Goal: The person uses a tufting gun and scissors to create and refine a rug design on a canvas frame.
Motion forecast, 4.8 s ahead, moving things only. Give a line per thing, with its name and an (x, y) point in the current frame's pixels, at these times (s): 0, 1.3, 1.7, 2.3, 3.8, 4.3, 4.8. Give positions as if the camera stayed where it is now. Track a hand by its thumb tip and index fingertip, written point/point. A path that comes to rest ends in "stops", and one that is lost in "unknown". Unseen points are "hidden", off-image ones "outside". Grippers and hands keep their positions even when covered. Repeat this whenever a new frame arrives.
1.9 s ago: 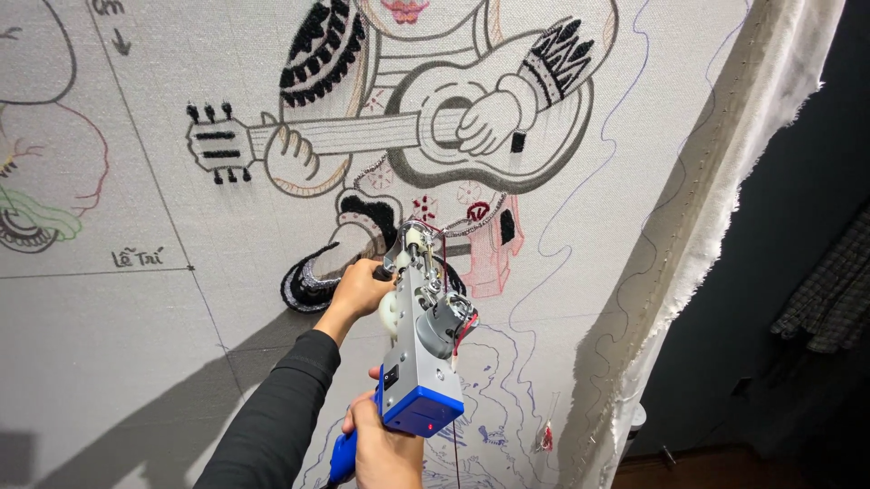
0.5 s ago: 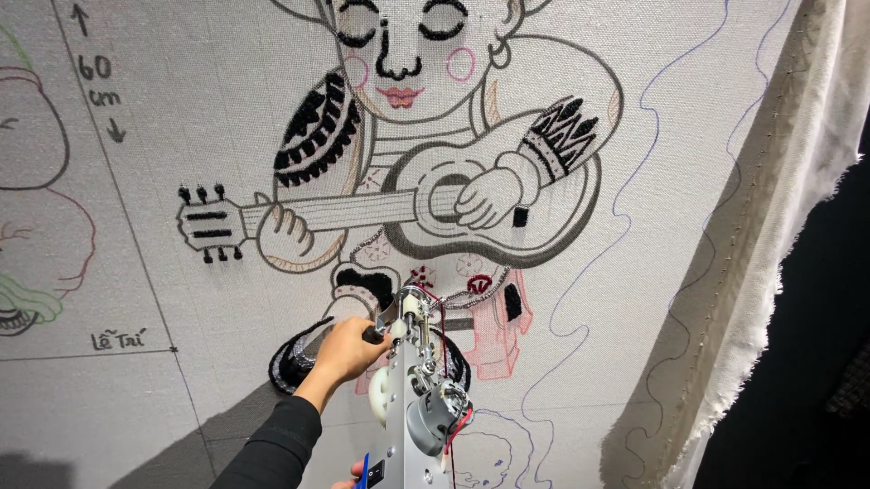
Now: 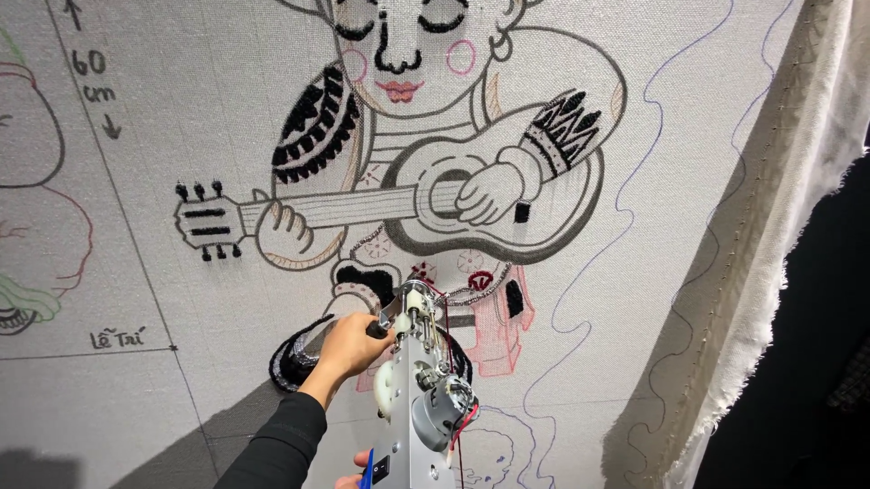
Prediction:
silver and blue tufting gun: (419, 397) (507, 462) (511, 480) (595, 440) (594, 418) (573, 401) (531, 407)
left hand: (395, 333)/(382, 342) (455, 421)/(448, 421) (432, 451)/(429, 459) (493, 417)/(493, 407) (502, 411)/(497, 412) (474, 369)/(464, 381) (446, 355)/(433, 369)

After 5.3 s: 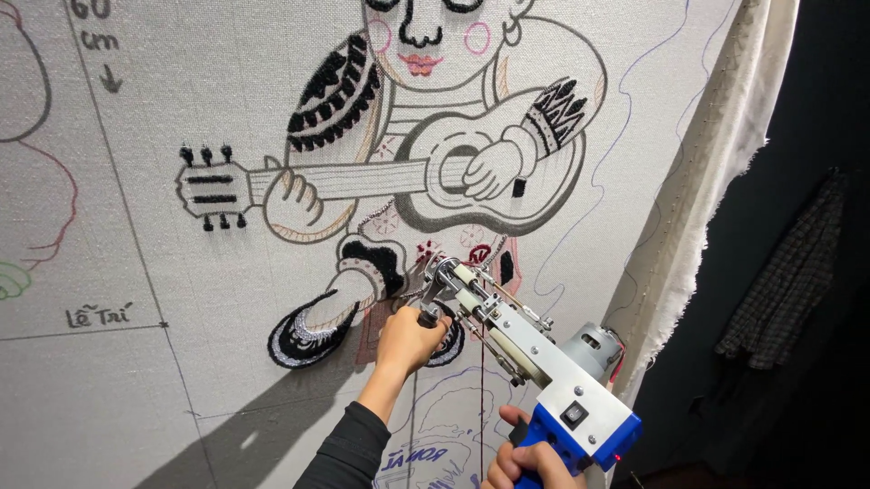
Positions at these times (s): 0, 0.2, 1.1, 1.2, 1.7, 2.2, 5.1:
silver and blue tufting gun: (531, 352) (533, 354) (526, 347) (516, 341) (500, 332) (504, 332) (411, 452)
left hand: (449, 320)/(437, 335) (450, 320)/(437, 339) (447, 314)/(433, 333) (442, 311)/(433, 327) (425, 297)/(409, 301) (428, 297)/(416, 305) unknown
right hand: (522, 446)/(506, 416) (520, 449)/(506, 417) (510, 439)/(496, 409) (497, 428)/(488, 397) (470, 394)/(470, 377) (477, 404)/(476, 391) (509, 447)/(480, 407)

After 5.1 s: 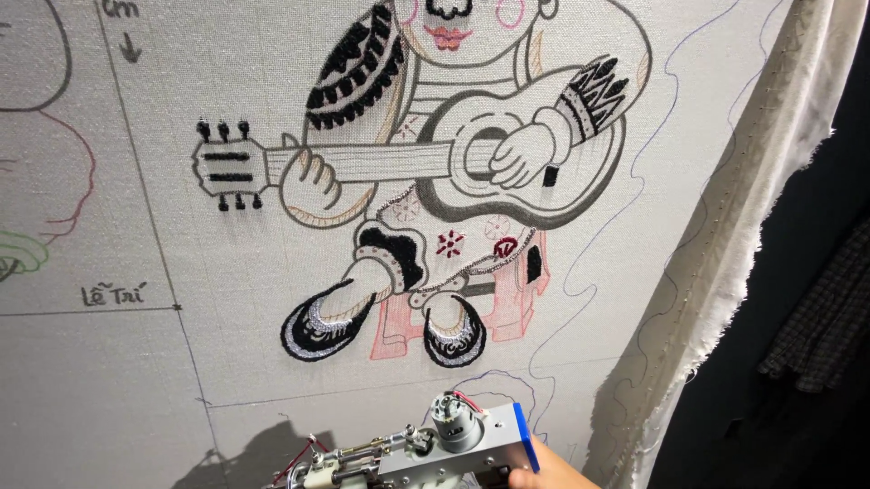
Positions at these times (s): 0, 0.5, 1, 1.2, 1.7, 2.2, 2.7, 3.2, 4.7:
silver and blue tufting gun: (415, 459) (406, 447) (400, 440) (399, 429) (416, 413) (444, 425) (475, 421) (484, 429) (421, 437)
right hand: (522, 459)/(491, 414) (447, 277)/(454, 244) (462, 298)/(447, 286) (499, 386)/(467, 378) (491, 405)/(482, 398) (505, 455)/(499, 453) (527, 464)/(519, 460) (536, 475)/(527, 466) outside

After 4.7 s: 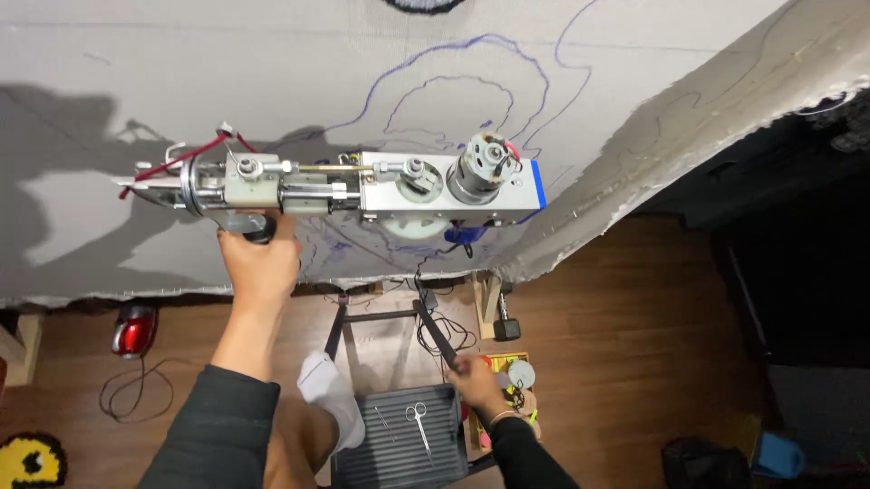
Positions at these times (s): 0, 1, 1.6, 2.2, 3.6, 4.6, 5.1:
silver and blue tufting gun: (374, 187) (373, 151) (396, 158) (460, 143) (457, 127) (436, 99) (358, 79)
small metal scissors: (420, 425) (515, 352) outside hidden outside outside outside
left hand: (293, 209)/(280, 210) (297, 175)/(279, 180) (307, 163)/(309, 172) (350, 149)/(321, 131) (344, 118)/(318, 93) (321, 100)/(297, 82) (253, 92)/(239, 80)
right hand: (447, 373)/(460, 360) (519, 349)/(512, 349) outside outside outside outside outside

